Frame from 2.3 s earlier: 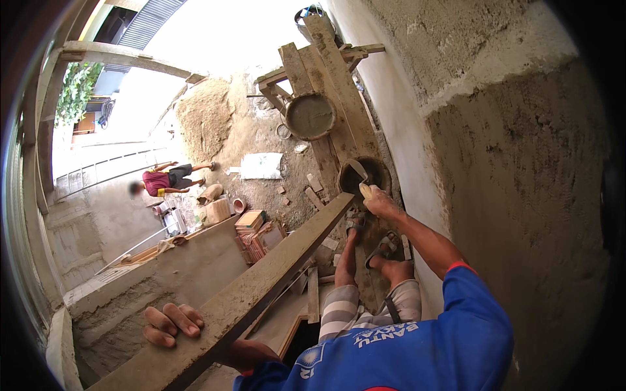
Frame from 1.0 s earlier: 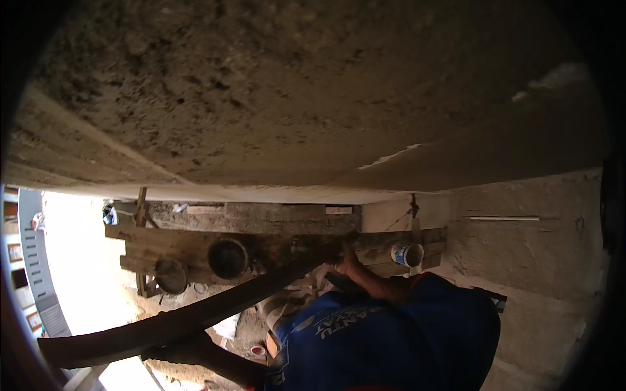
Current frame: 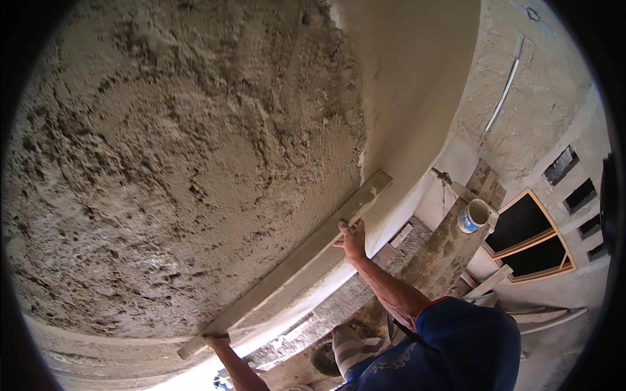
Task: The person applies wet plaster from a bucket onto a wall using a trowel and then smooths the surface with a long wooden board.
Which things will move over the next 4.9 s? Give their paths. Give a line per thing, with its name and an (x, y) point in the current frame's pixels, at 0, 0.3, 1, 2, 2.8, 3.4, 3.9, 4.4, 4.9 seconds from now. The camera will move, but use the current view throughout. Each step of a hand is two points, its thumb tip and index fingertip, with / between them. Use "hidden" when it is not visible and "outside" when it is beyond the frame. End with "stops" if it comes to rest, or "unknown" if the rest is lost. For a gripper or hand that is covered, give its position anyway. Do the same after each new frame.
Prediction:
long wooden screed board: (289, 269) (291, 249) (276, 251) (272, 232) (216, 210) (155, 157) (179, 232) (108, 165) (75, 55)
left hand: (199, 333)/(206, 324) (202, 324)/(207, 316) (183, 331)/(188, 327) (168, 328)/(174, 323) (134, 325)/(137, 315) (89, 305)/(92, 292) (105, 334)/(107, 326) (61, 312)/(64, 301) unknown
right hand: (342, 224)/(349, 221) (355, 189)/(366, 184) (333, 194)/(354, 185) (330, 170)/(355, 156) (327, 81)/(355, 82) outside (266, 105)/(326, 94) outside outside

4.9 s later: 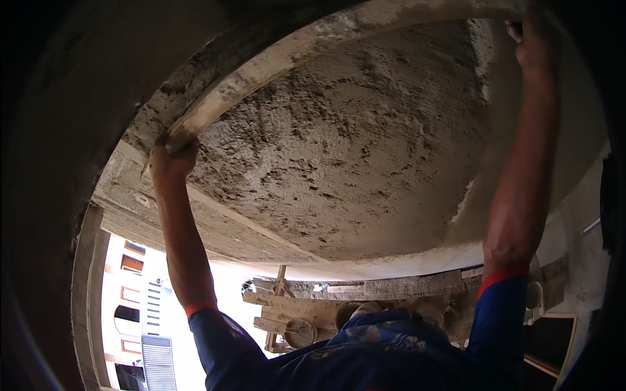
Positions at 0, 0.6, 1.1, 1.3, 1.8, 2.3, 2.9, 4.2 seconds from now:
long wooden screed board: (313, 37) (413, 243) (414, 310) (402, 327) (377, 365) (338, 390) outside (315, 379)
left hand: (167, 132)/(178, 124) (257, 256)/(264, 247) (287, 345)/(291, 336) (284, 374)/(289, 365) outside outside outside outside
right hand: (510, 5)/(527, 7) (535, 218)/(534, 209) (495, 275)/(489, 273) (474, 281)/(467, 281) (420, 309)/(416, 312) (359, 328)/(359, 333) (383, 317)/(386, 312) (318, 323)/(311, 317)

